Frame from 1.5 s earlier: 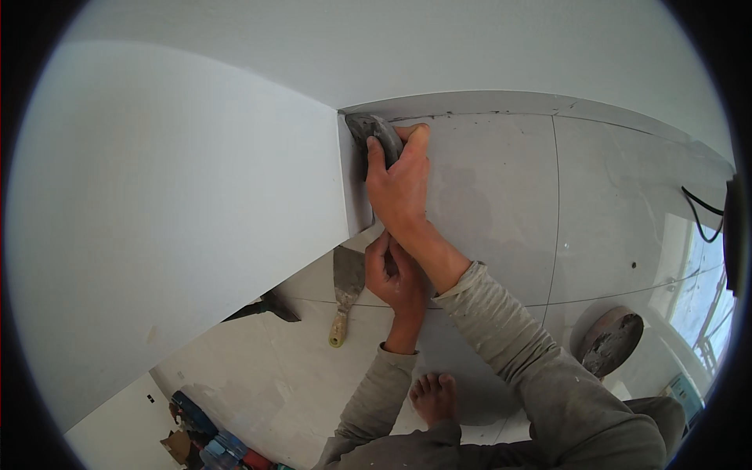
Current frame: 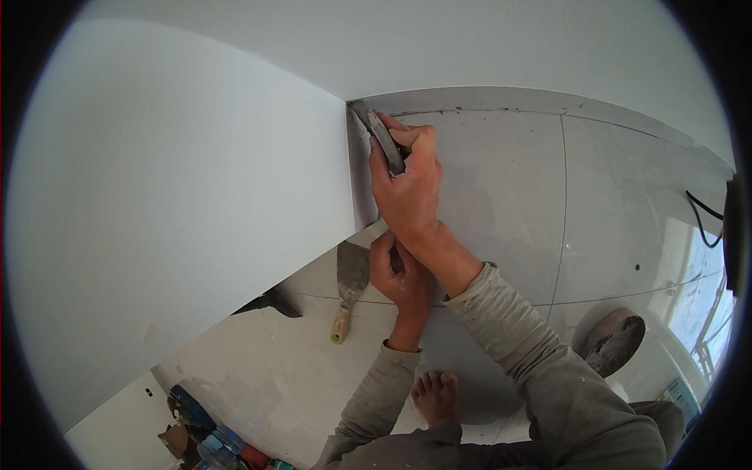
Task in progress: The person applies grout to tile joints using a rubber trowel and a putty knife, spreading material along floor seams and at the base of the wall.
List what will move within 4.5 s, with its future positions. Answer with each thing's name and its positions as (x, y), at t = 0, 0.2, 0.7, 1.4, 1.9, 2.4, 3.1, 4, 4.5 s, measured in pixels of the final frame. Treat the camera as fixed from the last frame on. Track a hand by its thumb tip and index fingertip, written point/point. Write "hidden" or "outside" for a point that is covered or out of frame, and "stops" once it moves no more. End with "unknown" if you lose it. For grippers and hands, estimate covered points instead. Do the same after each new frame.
grey rubber grout trowel: (381, 136) (376, 137) (371, 134) (457, 197) (517, 259) (533, 268) (545, 207) (539, 217) (558, 215)
left hand: (402, 233)/(397, 225) (413, 233)/(401, 230) (410, 234)/(400, 231) (408, 239)/(405, 217) (508, 265)/(511, 231) (523, 262)/(520, 239) (423, 167)/(393, 151) (446, 127)/(410, 114) (501, 126)/(451, 109)
right hand: (374, 147)/(394, 132) (364, 141)/(391, 134) (370, 139)/(386, 128) (473, 185)/(466, 175) (540, 248)/(521, 227) (553, 261)/(544, 236) (560, 201)/(561, 186) (550, 216)/(555, 196) (576, 216)/(577, 196)

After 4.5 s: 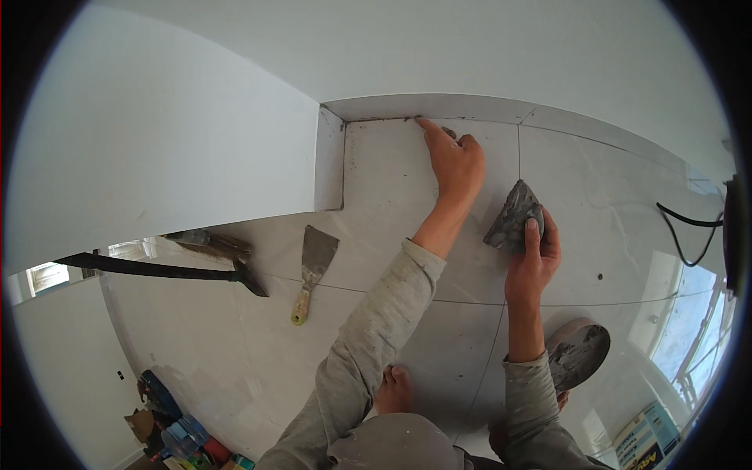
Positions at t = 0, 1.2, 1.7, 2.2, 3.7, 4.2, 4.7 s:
grey rubber grout trowel: (515, 219) (565, 360) (543, 375) (545, 376) (403, 143) (404, 118) (405, 120)
round bowl of grout: (577, 355) (577, 355) (563, 369) (566, 372) (430, 344) (396, 362) (383, 376)
left hand: (465, 135)/(423, 119) (547, 348)/(548, 346) (536, 358)/(539, 355) (536, 355)/(550, 350) (390, 323)/(399, 304) (363, 354)/(365, 334) (349, 381)/(347, 362)
right hand: (533, 220)/(536, 202) (567, 374)/(575, 355) (548, 387)/(555, 367) (540, 390)/(548, 371) (411, 147)/(408, 127) (416, 143)/(401, 137) (414, 144)/(407, 138)

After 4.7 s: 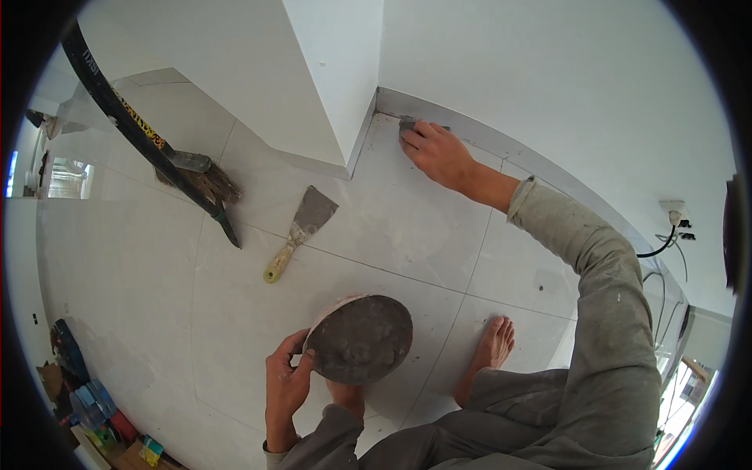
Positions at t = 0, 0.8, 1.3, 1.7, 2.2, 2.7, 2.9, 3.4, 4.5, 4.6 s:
grey rubber grout trowel: (417, 127) (399, 120) (444, 136) (412, 124) (480, 152) (488, 163) (434, 131) (514, 175) (432, 323) (437, 325)
round bowl of grout: (360, 340) (353, 337) (349, 343) (359, 336) (355, 342) (358, 341) (360, 341) (359, 334) (339, 280) (335, 279)
left hand: (312, 349)/(311, 330) (310, 361)/(306, 342) (307, 369)/(301, 351) (315, 360)/(310, 342) (313, 366)/(307, 347) (315, 366)/(308, 346) (318, 366)/(310, 347) (317, 360)/(310, 341) (283, 299)/(294, 286) (281, 298)/(292, 284)
right hand: (418, 148)/(413, 142) (402, 137)/(387, 127) (446, 156)/(438, 146) (413, 146)/(405, 134) (482, 173)/(468, 156) (497, 174)/(480, 157) (443, 149)/(422, 133) (516, 177)/(509, 157) (451, 340)/(424, 329) (456, 340)/(428, 329)

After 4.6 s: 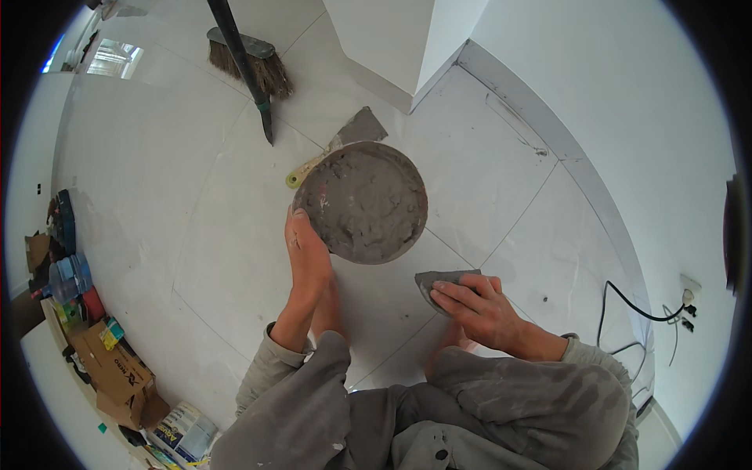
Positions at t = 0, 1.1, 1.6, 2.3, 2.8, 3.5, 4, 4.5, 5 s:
grey rubber grout trowel: (444, 288) (473, 252) (499, 99) (527, 112) (522, 104) (556, 179) (558, 154) (495, 127) (506, 233)
round bowl of grout: (361, 203) (385, 205) (348, 232) (336, 252) (336, 249) (366, 247) (357, 241) (357, 225) (426, 207)
left hand: (298, 206)/(313, 195) (329, 212)/(336, 189) (288, 241)/(300, 221) (286, 270)/(294, 243) (287, 268)/(295, 241) (310, 256)/(319, 233) (306, 244)/(317, 225) (303, 230)/(315, 211) (377, 195)/(383, 177)
right hand: (455, 309)/(435, 288) (483, 242)/(471, 221) (500, 120)/(488, 104) (527, 126)/(518, 109) (523, 123)/(516, 104) (566, 169)/(560, 169) (551, 141)/(557, 154) (504, 122)/(510, 131) (521, 239)/(522, 223)

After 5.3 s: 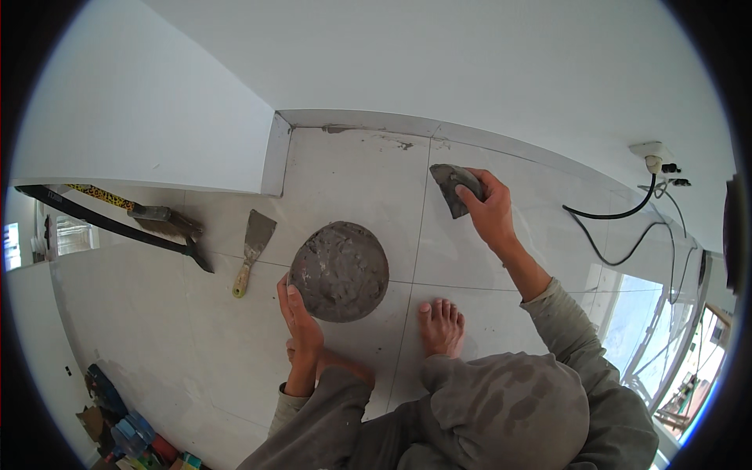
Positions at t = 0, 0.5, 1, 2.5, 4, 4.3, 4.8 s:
grey rubber grout trowel: (456, 188) (423, 243) (395, 251) (313, 147) (296, 141) (304, 146) (298, 138)
round bowl of grout: (340, 271) (339, 253) (351, 237) (348, 296) (341, 319) (339, 316) (342, 321)
left hand: (286, 282)/(295, 265) (278, 267)/(293, 245) (281, 251)/(299, 224) (291, 308)/(296, 302) (297, 332)/(295, 329) (291, 328)/(292, 324) (298, 334)/(295, 330)
right hand: (459, 188)/(458, 172) (428, 246)/(422, 222) (415, 259)/(394, 239) (305, 142)/(310, 145) (297, 148)/(309, 140) (299, 144)/(316, 138) (292, 136)/(312, 135)

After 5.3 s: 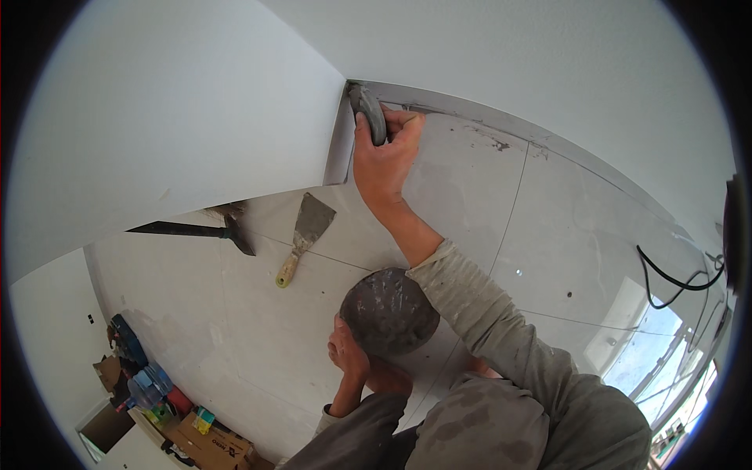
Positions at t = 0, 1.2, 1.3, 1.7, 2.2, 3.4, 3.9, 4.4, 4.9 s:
grey rubber grout trowel: (368, 113) (373, 119) (379, 119) (374, 121) (371, 114) (471, 214) (468, 218) stops
left hand: (341, 321)/(340, 310) (342, 321)/(340, 312) (343, 321)/(342, 310) (345, 323)/(340, 312) (345, 324)/(343, 312) (394, 151)/(360, 108) (386, 126)/(348, 84) (381, 125)/(353, 87) (385, 123)/(347, 84)
right hand: (358, 112)/(388, 111) (371, 115)/(401, 108) (375, 117)/(404, 110) (371, 116)/(399, 105) (364, 108)/(394, 102) (466, 214)/(487, 198) (464, 219)/(487, 201) stops

